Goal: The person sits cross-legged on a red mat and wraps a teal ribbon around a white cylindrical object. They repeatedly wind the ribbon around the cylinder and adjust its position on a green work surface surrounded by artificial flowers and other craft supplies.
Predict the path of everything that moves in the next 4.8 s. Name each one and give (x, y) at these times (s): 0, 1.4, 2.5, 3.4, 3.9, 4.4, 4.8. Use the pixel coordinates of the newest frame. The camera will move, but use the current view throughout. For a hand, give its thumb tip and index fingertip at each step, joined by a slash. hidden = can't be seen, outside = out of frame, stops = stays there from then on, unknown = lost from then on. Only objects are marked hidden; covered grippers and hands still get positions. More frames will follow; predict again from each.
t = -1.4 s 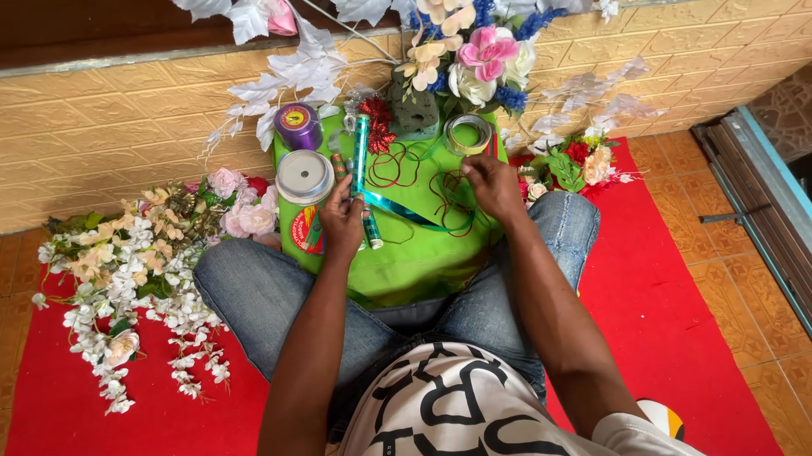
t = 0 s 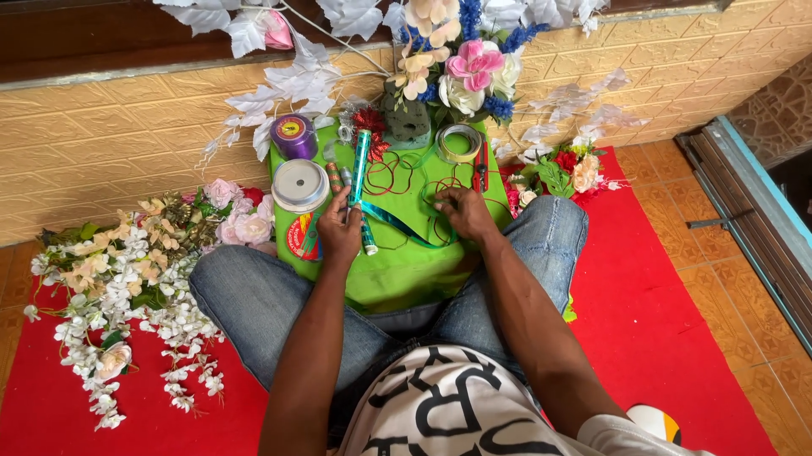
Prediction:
white cylinder wrapped in teal ribbon: (359, 190) (354, 182) (361, 184) (358, 184) (343, 184) stops
shiny teal ribbon: (398, 225) (393, 212) (405, 220) (400, 215) (388, 192) (374, 194) (391, 195)
long red string: (444, 203) (439, 179) stops
short red string: (391, 174) (374, 173) (453, 135) (440, 127) (369, 146) (355, 151) (354, 145)
left hand: (356, 210)/(348, 188) (352, 202)/(344, 179) (358, 205)/(350, 183) (358, 204)/(349, 181) (346, 201)/(332, 183) (349, 202)/(335, 184) (353, 206)/(339, 188)
right hand: (434, 207)/(433, 199) (387, 189)/(377, 185) (473, 132)/(464, 129) (466, 128)/(454, 125) (389, 135)/(380, 130) (378, 164)/(364, 153) (415, 191)/(406, 183)

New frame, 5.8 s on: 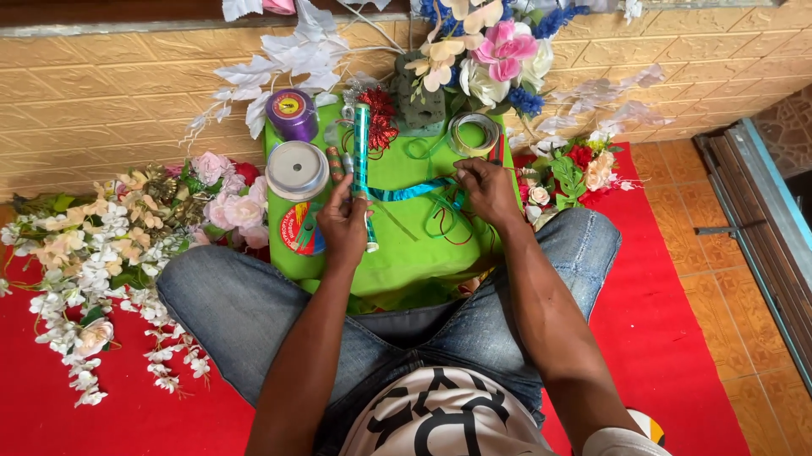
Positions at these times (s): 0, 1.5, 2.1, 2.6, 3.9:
white cylinder wrapped in teal ribbon: (362, 174) (380, 176) (382, 177) (374, 174) (369, 171)
shiny teal ribbon: (409, 193) (450, 207) (396, 207) (393, 201) (393, 197)
left hand: (363, 199)/(350, 176) (376, 206)/(369, 187) (380, 205)/(373, 186) (372, 197)/(368, 181) (373, 197)/(362, 181)
right hand: (459, 174)/(451, 169) (390, 209)/(392, 215) (399, 200)/(395, 205) stops

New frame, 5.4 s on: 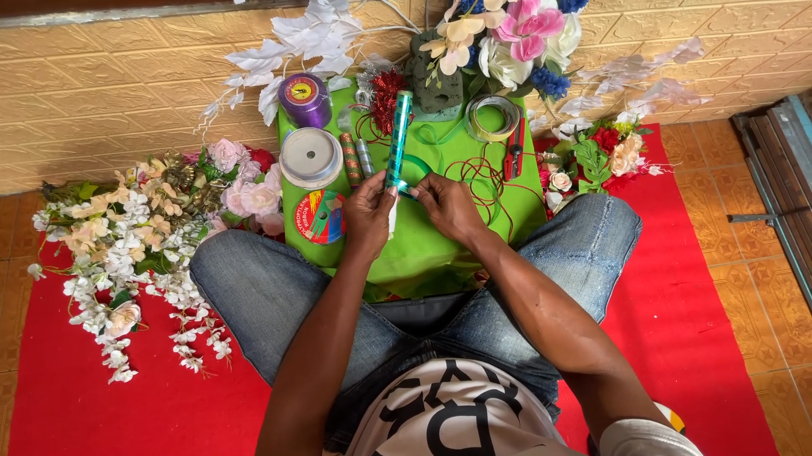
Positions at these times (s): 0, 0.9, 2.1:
white cylinder wrapped in teal ribbon: (396, 162) (384, 161) (415, 166)
shiny teal ribbon: (416, 170) (407, 171) (413, 195)
left hand: (395, 189)/(387, 172) (386, 185)/(380, 173) (400, 194)/(404, 180)
right hand: (416, 192)/(418, 196) (409, 197)/(412, 179) (410, 197)/(412, 195)

